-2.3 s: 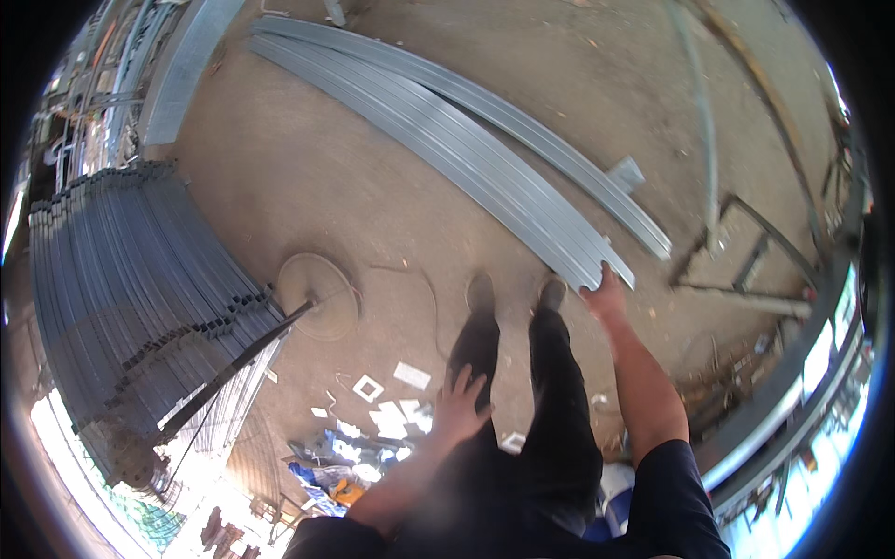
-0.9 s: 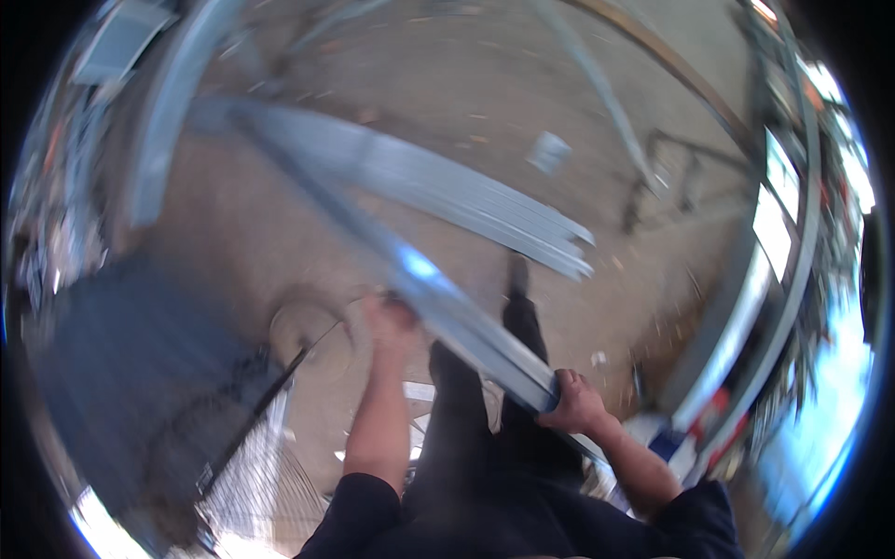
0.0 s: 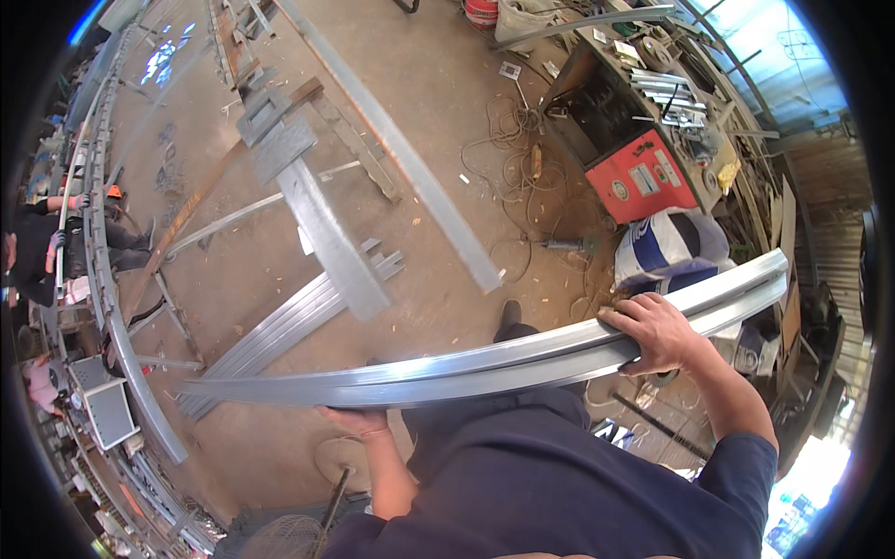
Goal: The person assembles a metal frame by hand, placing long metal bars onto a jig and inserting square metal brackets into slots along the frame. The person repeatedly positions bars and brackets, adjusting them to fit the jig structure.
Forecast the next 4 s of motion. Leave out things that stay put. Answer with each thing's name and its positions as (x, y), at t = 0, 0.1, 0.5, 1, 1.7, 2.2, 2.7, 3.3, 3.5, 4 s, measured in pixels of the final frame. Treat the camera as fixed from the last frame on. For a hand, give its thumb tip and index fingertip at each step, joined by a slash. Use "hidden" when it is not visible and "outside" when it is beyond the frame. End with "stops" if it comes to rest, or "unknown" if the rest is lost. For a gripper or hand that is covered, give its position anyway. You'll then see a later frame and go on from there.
long galvanized steel tube with mitred ends: (420, 370) (439, 353) (420, 246) (387, 73) (285, 24) (244, 25) (263, 1) outside outside outside
long galvanized steel tube with mitred ends: (422, 391) (442, 377) (433, 274) (395, 60) outside outside outside outside stops
left hand: (314, 401)/(330, 377) (315, 401)/(331, 370) (294, 327)/(308, 254) (303, 92)/(315, 67) outside outside outside outside stops
right hand: (628, 371)/(603, 312) (649, 336)/(623, 279) (668, 204)/(643, 145) (615, 28)/outside outside outside outside outside stops

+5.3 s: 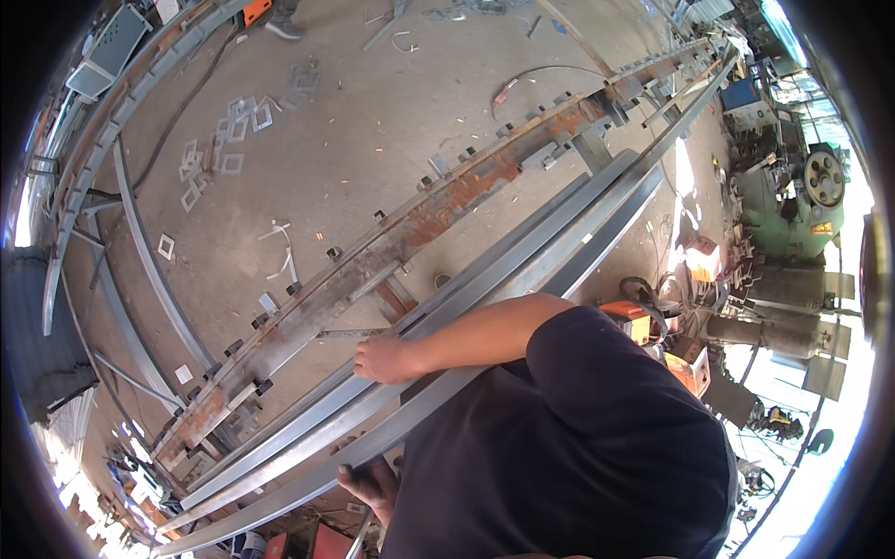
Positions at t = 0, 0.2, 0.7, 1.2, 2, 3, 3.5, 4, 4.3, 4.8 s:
long galvanized steel tube with mitred ends: (422, 328) (647, 164) stops
long galvanized steel tube with mitred ends: (415, 411) (420, 405) (594, 297) (735, 187) (714, 84) (688, 109) (680, 101) (683, 99) (684, 100) (696, 95)
left hand: (341, 468)/(333, 447) (340, 462)/(327, 440) (435, 389)/(413, 344) (606, 212)/(595, 194) (598, 129)/(578, 121) (679, 121)/(673, 127) (682, 123)/(675, 129) (668, 131)/(653, 122) (663, 132)/(652, 125) (641, 150)/(634, 150)
right hand: (375, 377)/(371, 369) (382, 385)/(383, 372) (546, 322)/(526, 288) (679, 205)/(671, 180) (694, 89)/(687, 78) (692, 107)/(685, 95) (688, 97)/(681, 90) (689, 88)/(686, 85) (687, 87)/(683, 84) (670, 119)/(666, 114)

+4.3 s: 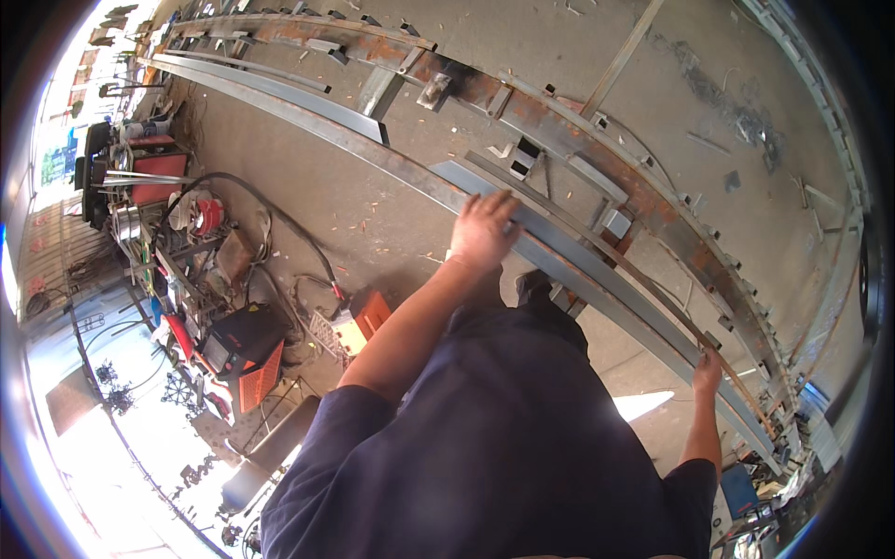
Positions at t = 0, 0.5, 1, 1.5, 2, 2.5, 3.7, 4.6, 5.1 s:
long galvanized steel tube with mitred ends: (653, 316) (648, 314) (645, 313) (643, 311) (638, 312) (660, 324) (682, 333) stops
left hand: (511, 223)/(506, 193) (444, 177)/(445, 173) (450, 173)/(452, 174) (437, 175)/(436, 173) (430, 165)/(434, 165) (453, 143)/(455, 139) outside (415, 69)/(411, 51) (432, 103)/(440, 94)
right hand: (702, 352)/(705, 345) (561, 247)/(567, 237) (514, 206)/(518, 199) (511, 205)/(517, 198) (507, 204)/(514, 197) (504, 202)/(509, 198) (479, 54)/(495, 52) outside outside/(479, 6)

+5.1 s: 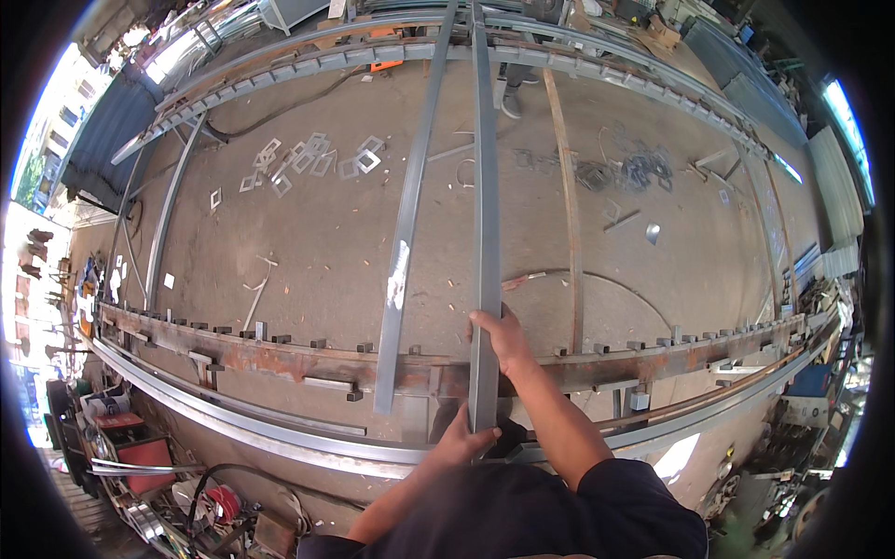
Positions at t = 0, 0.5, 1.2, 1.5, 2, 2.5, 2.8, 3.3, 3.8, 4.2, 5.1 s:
long galvanized steel tube with mitred ends: (713, 407) (713, 407) (713, 407) (713, 407) (713, 407) (678, 424) (677, 422) (660, 428) (662, 430) (689, 416) (689, 416)
steel cross tube with a white patch: (414, 175) (414, 175) (414, 175) (414, 175) (414, 175) (414, 175) (414, 175) (414, 175) (400, 245) (412, 203) (457, 220)
plain grey steel cross tube: (488, 182) (524, 199) (502, 222) (493, 251) (481, 309) (510, 319) (496, 311) (495, 314) (502, 235) stops
left hand: (497, 430)/(484, 408) (520, 458)/(511, 435) (512, 449)/(497, 433) (490, 447)/(465, 424) (493, 393)/(468, 365) (514, 373)/(493, 336) (508, 374)/(493, 326) (503, 375)/(494, 329) (407, 326)/(373, 297) (410, 319)/(392, 306) (458, 392)/(469, 381)
right hand: (473, 314)/(475, 310) (500, 352)/(506, 346) (485, 350)/(490, 343) (475, 350)/(488, 338) (498, 374)/(510, 357) (552, 450)/(557, 436) (561, 454)/(568, 438) (538, 456)/(543, 443) (525, 455)/(532, 439) (468, 419)/(482, 399) (438, 465)/(448, 439)

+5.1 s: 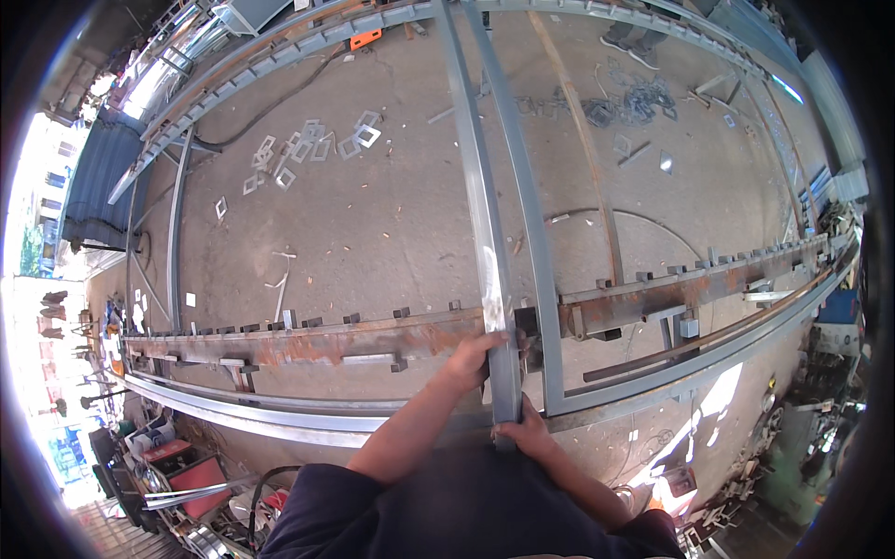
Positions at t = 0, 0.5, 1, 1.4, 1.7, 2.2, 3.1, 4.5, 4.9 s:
long galvanized steel tube with mitred ends: (266, 415) (266, 415) (266, 415) (326, 422) (325, 419) (327, 417) (336, 419) (317, 410) (257, 412)
long galvanized steel tube with mitred ends: (748, 335) (748, 335) (748, 335) (748, 335) (748, 335) (748, 335) (748, 335) (720, 348) (718, 349)
steel cross tube with a white patch: (474, 161) (472, 179) (494, 233) (504, 270) (504, 262) (509, 277) (512, 285) (501, 240) (501, 240)
plain grey steel cross tube: (519, 161) (519, 161) (519, 161) (519, 161) (519, 161) (519, 161) (519, 161) (519, 161) (529, 237)
left hand: (507, 342)/(516, 329) (507, 314)/(470, 291) (476, 341)/(466, 320) (453, 414)/(447, 399) (443, 420)/(434, 401) (452, 417)/(437, 406) (455, 416)/(442, 403) (458, 408)/(451, 394) (560, 370)/(563, 358)
right hand: (497, 426)/(501, 396) (479, 410)/(501, 384) (501, 394)/(525, 370) (548, 370)/(553, 353) (511, 337)/(531, 310) (508, 330)/(526, 303) (505, 323)/(531, 301) (559, 408)/(567, 381) (559, 413)/(567, 382)

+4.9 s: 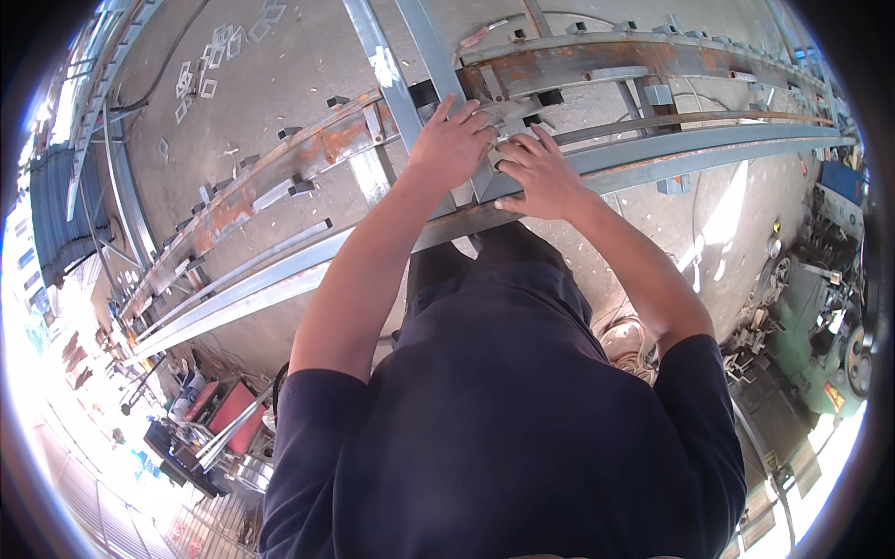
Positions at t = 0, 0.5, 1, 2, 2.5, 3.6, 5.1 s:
long galvanized steel tube with mitred ends: (706, 138) (711, 139) (705, 142) (744, 144) (744, 144) (744, 144) hidden
plain grey steel cross tube: (415, 17) (419, 20) (416, 20) outside stops
left hand: (485, 147)/(488, 132) (486, 149)/(471, 148) (487, 155)/(472, 155) (395, 297)/(388, 286) (380, 339)/(378, 329) (350, 300)/(353, 296) (377, 351)/(379, 345)
right hand: (501, 204)/(503, 164) (498, 193)/(500, 170) (499, 188)/(499, 175) (533, 138)/(536, 137) (387, 295)/(406, 289) (276, 87)/(271, 63) (297, 327)/(291, 311)

